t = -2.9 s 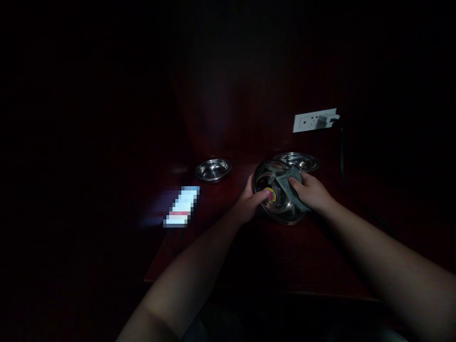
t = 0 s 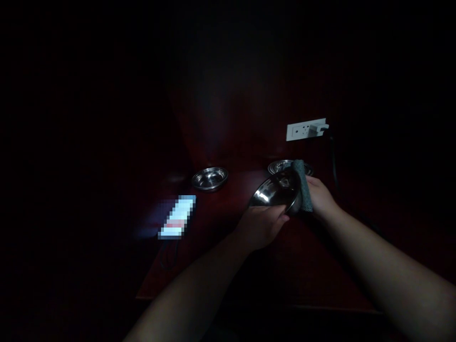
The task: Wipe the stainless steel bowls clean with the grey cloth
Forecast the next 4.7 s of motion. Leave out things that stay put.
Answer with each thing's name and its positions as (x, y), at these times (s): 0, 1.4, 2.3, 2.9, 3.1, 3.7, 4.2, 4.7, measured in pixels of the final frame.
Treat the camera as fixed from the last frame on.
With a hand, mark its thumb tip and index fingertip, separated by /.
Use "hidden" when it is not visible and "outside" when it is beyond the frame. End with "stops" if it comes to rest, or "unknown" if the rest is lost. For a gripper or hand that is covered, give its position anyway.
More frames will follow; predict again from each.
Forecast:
deep stainless steel bowl: (276, 193) (265, 196) (273, 206) (256, 195) (251, 191) (264, 197) (268, 203) (274, 211)
grey cloth: hidden (284, 184) (272, 190) (255, 192) (256, 190) (277, 182) (276, 185) (277, 192)
left hand: (288, 217)/(292, 219) (243, 184)/(251, 196) (248, 187)/(265, 192) (234, 185)/(250, 182) (230, 184)/(246, 175) (239, 183)/(256, 181) (242, 186)/(258, 187) (249, 192)/(261, 192)

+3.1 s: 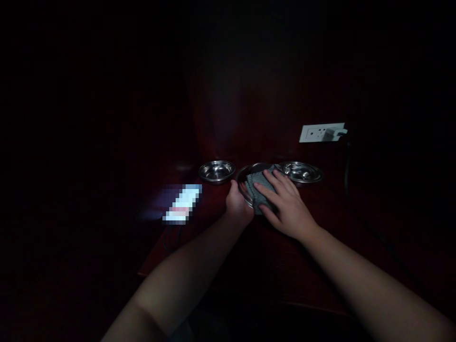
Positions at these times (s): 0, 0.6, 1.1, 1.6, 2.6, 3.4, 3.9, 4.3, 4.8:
deep stainless steel bowl: (256, 188) (268, 196) (271, 203) (276, 211) (279, 216) (279, 217) (281, 216) (275, 209) (274, 197)
grey cloth: (261, 188) (283, 183) (282, 186) (281, 193) (280, 195) (281, 194) (284, 191) (283, 190) (287, 184)
left hand: (235, 179)/(252, 173) (244, 180)/(262, 179) (247, 183)/(263, 185) (254, 189)/(265, 191) (258, 192)/(266, 197) (258, 192)/(267, 198) (255, 190)/(265, 195) (250, 185)/(262, 192) (255, 189)/(272, 187)
right hand: (263, 206)/(256, 185) (286, 188)/(287, 169) (284, 187)/(282, 172) (280, 191)/(276, 182) (280, 192)/(275, 187) (281, 192)/(281, 190) (283, 189)/(280, 188) (283, 193)/(279, 177) (289, 196)/(286, 169)

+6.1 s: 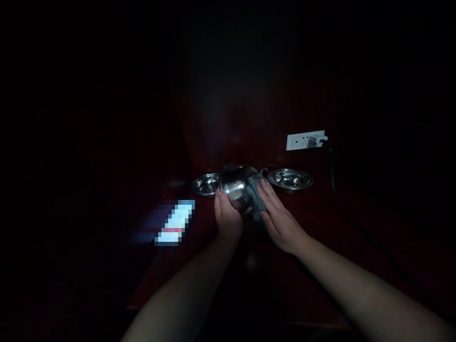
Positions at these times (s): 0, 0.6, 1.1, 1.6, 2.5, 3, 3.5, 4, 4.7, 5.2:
deep stainless steel bowl: (239, 191) (260, 199) (265, 202) (267, 203) stops
grey cloth: (257, 195) (280, 185) (281, 190) (280, 189) (279, 186) stops
left hand: (219, 191)/(228, 185) (243, 198)/(258, 199) (250, 204)/(263, 213) (253, 205)/(266, 216) (256, 207)/(269, 216) stops
right hand: (262, 214)/(258, 187) (284, 190)/(277, 179) stops

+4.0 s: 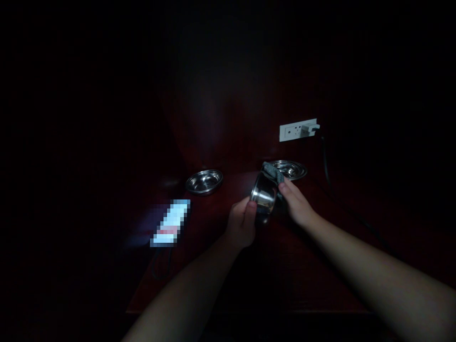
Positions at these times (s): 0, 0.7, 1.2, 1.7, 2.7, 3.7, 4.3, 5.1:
deep stainless steel bowl: (265, 197) (265, 197) (266, 197) (265, 197) (264, 197) (258, 198) (255, 197) (238, 189)
grey cloth: (275, 176) (275, 176) (275, 176) (275, 176) (273, 183) (259, 190) (257, 191) (251, 197)
left hand: (252, 201)/(268, 210) (253, 202)/(268, 211) (253, 202)/(267, 212) (254, 202)/(268, 210) (255, 202)/(268, 210) (248, 198)/(259, 204) (245, 198)/(258, 196) (219, 189)/(238, 186)
right hand: (280, 183)/(269, 173) (280, 184)/(269, 172) (280, 184)/(269, 172) (278, 186)/(269, 173) (264, 213)/(268, 171) (259, 223)/(253, 182) (262, 217)/(251, 186) (265, 219)/(245, 205)

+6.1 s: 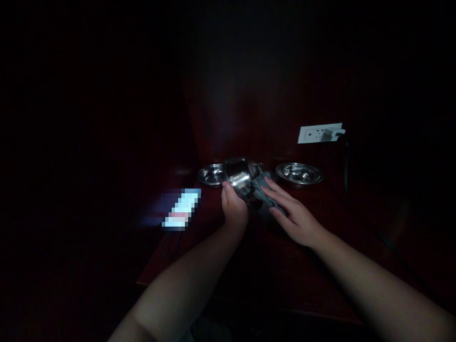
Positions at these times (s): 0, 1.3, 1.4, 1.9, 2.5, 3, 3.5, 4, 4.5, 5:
deep stainless steel bowl: (242, 181) (273, 192) (273, 193) (278, 195) (278, 195) (278, 196) (278, 196) (266, 192) (256, 186) (248, 183)
grey cloth: (263, 191) (291, 178) (291, 177) (293, 177) (292, 178) (292, 178) (293, 180) (283, 182) (277, 190) (274, 195)
left hand: (223, 181)/(237, 177) (256, 190)/(269, 205) (258, 190)/(271, 205) (263, 195)/(282, 203) (265, 197)/(282, 204) (265, 198)/(280, 205) (266, 198)/(282, 204) (258, 193)/(271, 195) (251, 188)/(262, 183) (244, 185)/(251, 178)
right hand: (272, 210)/(261, 188) (294, 187)/(289, 171) (294, 186)/(289, 171) (294, 186)/(289, 173) (294, 185)/(289, 173) (293, 187)/(287, 173) (291, 190)/(289, 173) (288, 199)/(280, 185) (284, 206)/(274, 194) (277, 202)/(269, 193)

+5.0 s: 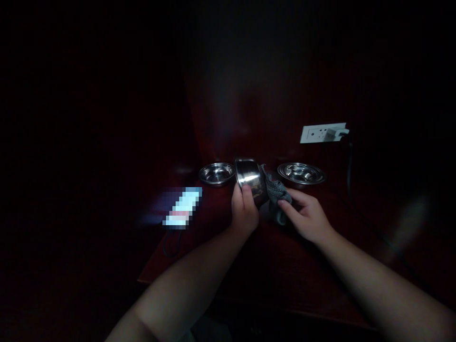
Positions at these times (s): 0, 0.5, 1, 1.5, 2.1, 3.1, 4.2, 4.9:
deep stainless steel bowl: (250, 182) (260, 185) (274, 188) (282, 192) (278, 191) (259, 175) (271, 194) (278, 193)
grey cloth: (276, 195) (281, 186) (294, 188) (296, 198) (294, 196) (287, 186) (274, 181) (299, 175)
left hand: (246, 184)/(253, 178) (252, 187)/(263, 185) (262, 193)/(277, 197) (268, 200)/(278, 209) (264, 197)/(280, 200) (263, 189)/(274, 188) (261, 194)/(271, 196) (265, 201)/(274, 213)
right hand: (279, 202)/(271, 192) (276, 200)/(272, 183) (291, 185)/(282, 182) (294, 183)/(284, 185) (294, 185)/(284, 188) (293, 186)/(288, 184) (277, 209)/(269, 181) (300, 183)/(291, 180)

